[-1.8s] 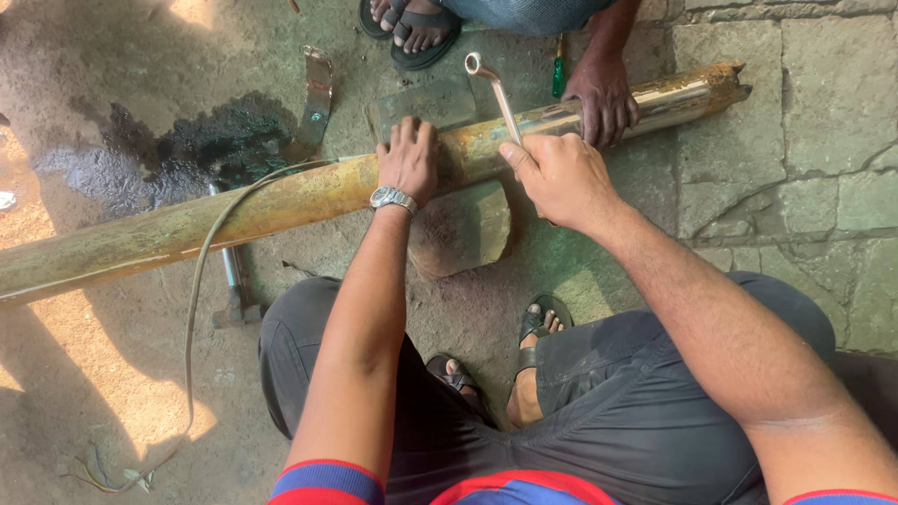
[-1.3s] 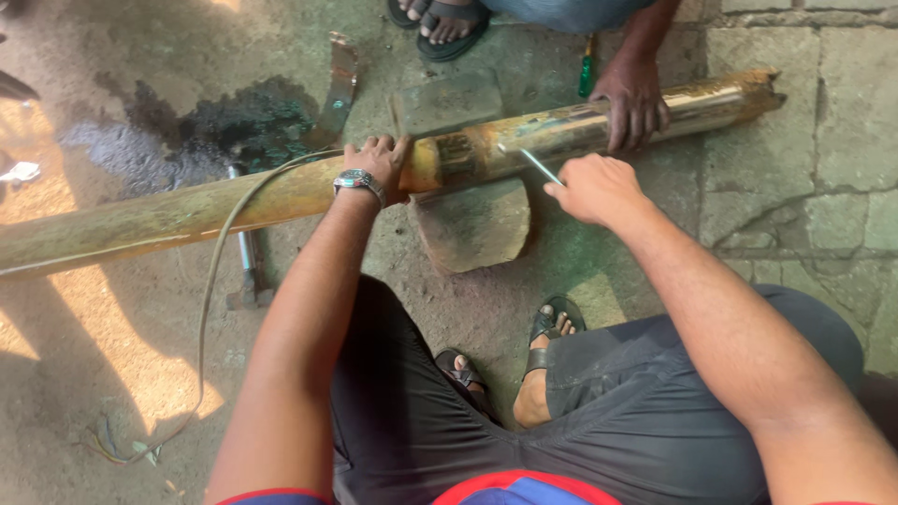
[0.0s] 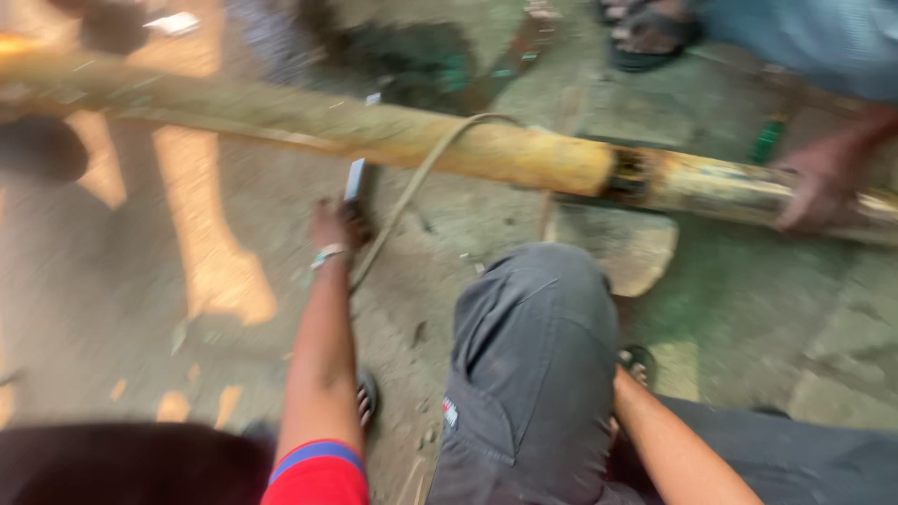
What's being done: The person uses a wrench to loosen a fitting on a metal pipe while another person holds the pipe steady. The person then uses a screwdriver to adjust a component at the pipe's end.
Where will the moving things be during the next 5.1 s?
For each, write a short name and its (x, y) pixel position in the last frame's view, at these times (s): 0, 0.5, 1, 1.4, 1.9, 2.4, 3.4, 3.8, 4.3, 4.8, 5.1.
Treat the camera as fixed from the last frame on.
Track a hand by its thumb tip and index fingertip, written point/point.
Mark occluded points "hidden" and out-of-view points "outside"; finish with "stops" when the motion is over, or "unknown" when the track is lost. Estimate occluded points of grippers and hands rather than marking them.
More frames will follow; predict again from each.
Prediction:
steel-handled hammer: (354, 189) (355, 219) (266, 248) (338, 284) (392, 335) (427, 247) (421, 200) (425, 210) stops
left hand: (362, 224)/(344, 190) (360, 249)/(350, 248) (275, 259)/(289, 264) (327, 308)/(343, 314) (372, 377)/(374, 366) (447, 277)/(434, 279) (445, 221)/(437, 213) (561, 199)/(540, 198) (530, 206)/(539, 228) (534, 203)/(541, 218) (530, 210)/(540, 235)
right hand: (542, 329)/(545, 321) (615, 331)/(612, 320) (700, 338)/(689, 318) (718, 316)/(708, 294) (758, 307)/(746, 289) (711, 245)/(700, 232) (736, 285)/(726, 268) (647, 230)/(669, 231) (671, 231)/(662, 247) stops

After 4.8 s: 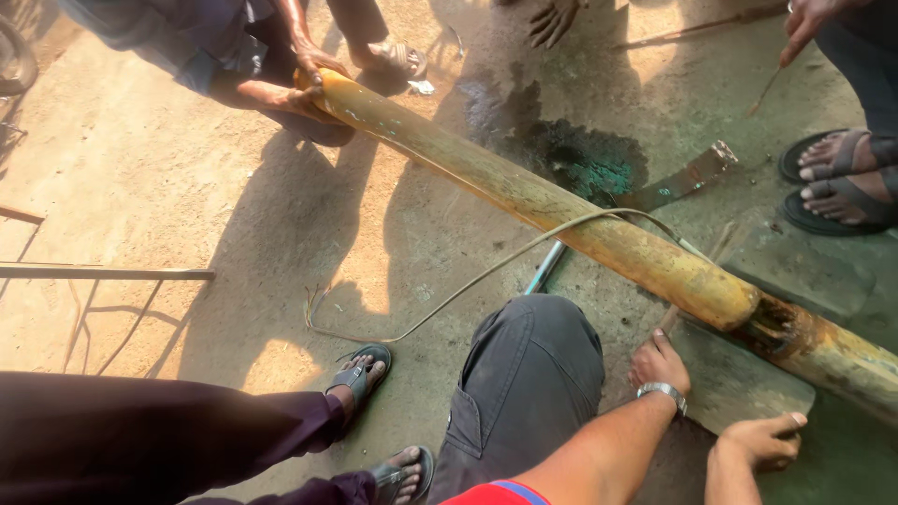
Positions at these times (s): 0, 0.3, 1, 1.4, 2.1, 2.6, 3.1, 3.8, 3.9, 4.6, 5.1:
flat stone block: (737, 386) (721, 388) (712, 386) (708, 386) (672, 384) (664, 398) (678, 406) (688, 389) (727, 405) (717, 398) (723, 402)
rusty steel cylinder (pump motor): (849, 368) (849, 368) (849, 368) (849, 368) outside outside (888, 441) (884, 413) (886, 408) (881, 398) (866, 382)
left hand: (657, 320)/(660, 338) (651, 326)/(652, 357) (642, 333)/(641, 344) (641, 333)/(637, 352) (744, 486)/(747, 469) outside/(749, 485) outside/(776, 494) (778, 459)/(787, 442) (716, 387)/(704, 375) (638, 350)/(636, 362) (642, 354)/(642, 375)
right hand: (818, 409)/(793, 418) (811, 411)/(794, 425) (801, 415)/(783, 417) (848, 429)/(813, 434) outside outside outside outside outside (739, 361)/(825, 313) (707, 358)/(760, 284)

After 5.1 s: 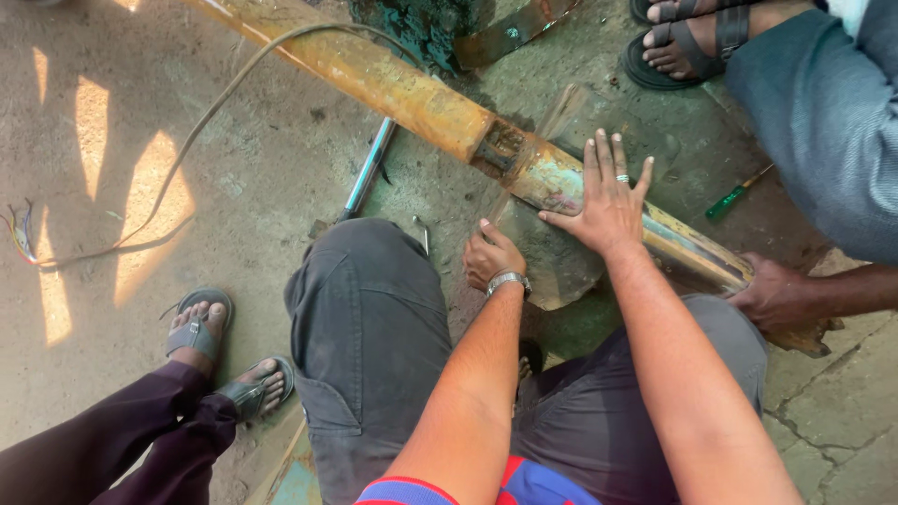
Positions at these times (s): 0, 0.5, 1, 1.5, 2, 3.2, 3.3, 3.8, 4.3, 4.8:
long yellow pipe section: (330, 53) (330, 53) (330, 53) (330, 53) (330, 53) (330, 53) (330, 53) (330, 53) (330, 53) (342, 74)
left hand: (484, 220)/(486, 236) (489, 223)/(487, 233) (487, 223)/(487, 233) (486, 218)/(488, 228) (495, 216)/(490, 219) (485, 213)/(485, 220) (487, 211)/(488, 220) (490, 210)/(489, 209) (491, 208)/(489, 207) (366, 62)/(359, 61)
right hand: (541, 221)/(594, 141) (549, 222)/(607, 138) (556, 225)/(618, 139) (558, 221)/(626, 141) (564, 219)/(625, 150) (578, 221)/(626, 161) stops

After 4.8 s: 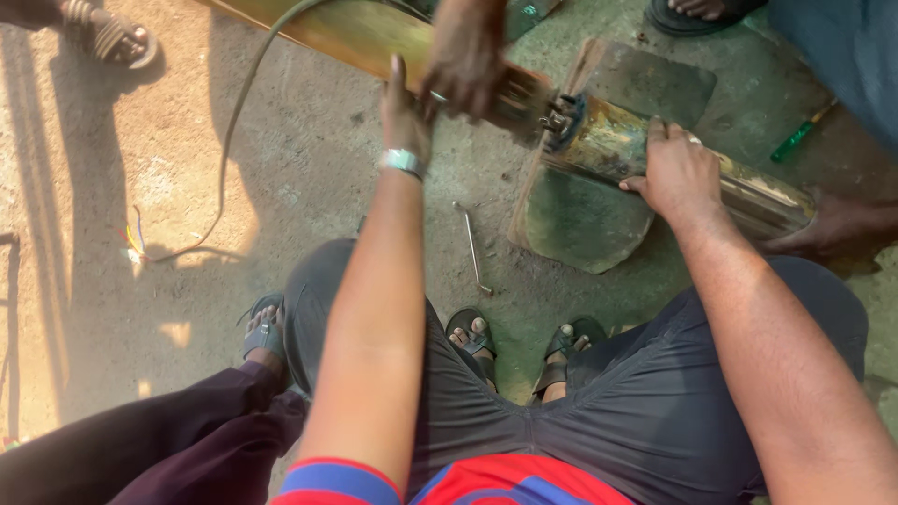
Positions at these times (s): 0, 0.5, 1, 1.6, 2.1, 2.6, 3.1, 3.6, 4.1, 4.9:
left hand: (392, 61)/(388, 66) outside/(357, 2) (409, 184)/(389, 170) (562, 131)/(561, 109) (563, 141)/(566, 123) (560, 141)/(565, 121) (561, 140)/(565, 122) (566, 139)/(569, 120) (567, 137)/(567, 120) (563, 133)/(565, 114)
right hand: (621, 190)/(661, 117) (622, 195)/(662, 122) (627, 198)/(665, 125) (632, 204)/(673, 127) (633, 205)/(671, 131) (633, 207)/(670, 132) (633, 206)/(671, 131) (637, 206)/(676, 130) stops

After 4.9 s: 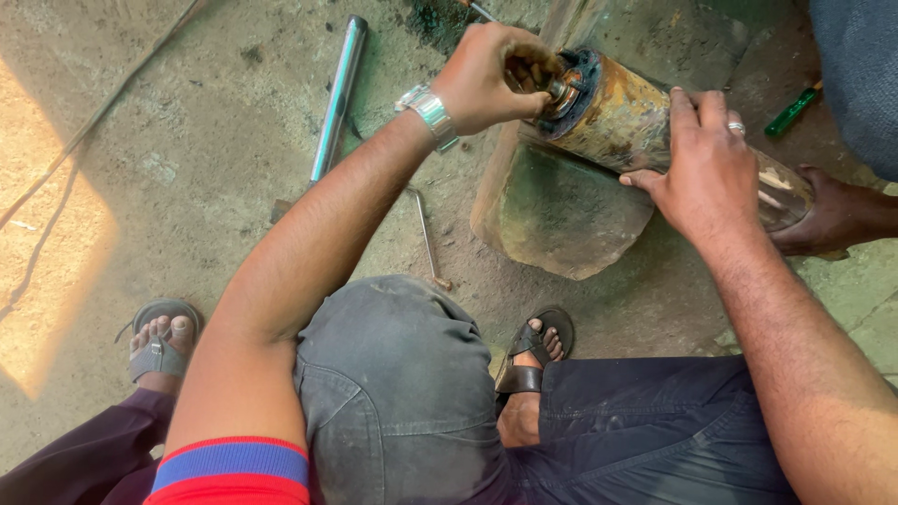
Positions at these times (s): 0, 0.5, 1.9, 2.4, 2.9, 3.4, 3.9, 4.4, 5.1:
green-handled screwdriver: (805, 100) (805, 100) (805, 100) (816, 86) (825, 76) (832, 67) (739, 144) (523, 204) (515, 198)
left hand: (542, 86)/(546, 59) (639, 18)/outside (542, 92)/(535, 81) (546, 93)/(540, 76) (540, 79)/(539, 70) (543, 68)/(547, 63) (558, 46)/(558, 47) (550, 48)/(555, 40) (534, 50)/(541, 43)
right hand: (623, 186)/(686, 91) (621, 183)/(681, 91) (621, 185)/(680, 89) (652, 172)/(701, 104) (750, 100)/(773, 92) (765, 65)/(798, 39) (719, 158)/(724, 144) (500, 211)/(488, 205) (490, 200)/(499, 170)

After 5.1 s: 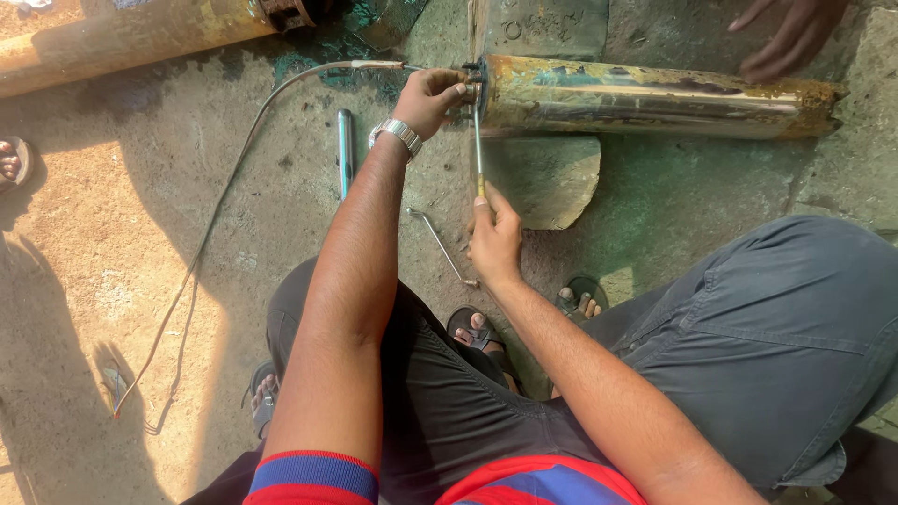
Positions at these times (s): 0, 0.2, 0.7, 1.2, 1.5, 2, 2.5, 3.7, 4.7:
green-handled screwdriver: (480, 182) (478, 176) (491, 172) (505, 174) (478, 194) (496, 156) (501, 153) (496, 167) (502, 146)
right hand: (477, 199)/(479, 176) (471, 194)/(484, 164) (488, 190)/(493, 156) (491, 190)/(491, 158) (476, 211)/(481, 176) (494, 174)/(498, 143) (502, 167)/(501, 139) (491, 187)/(496, 153) (501, 160)/(502, 130)

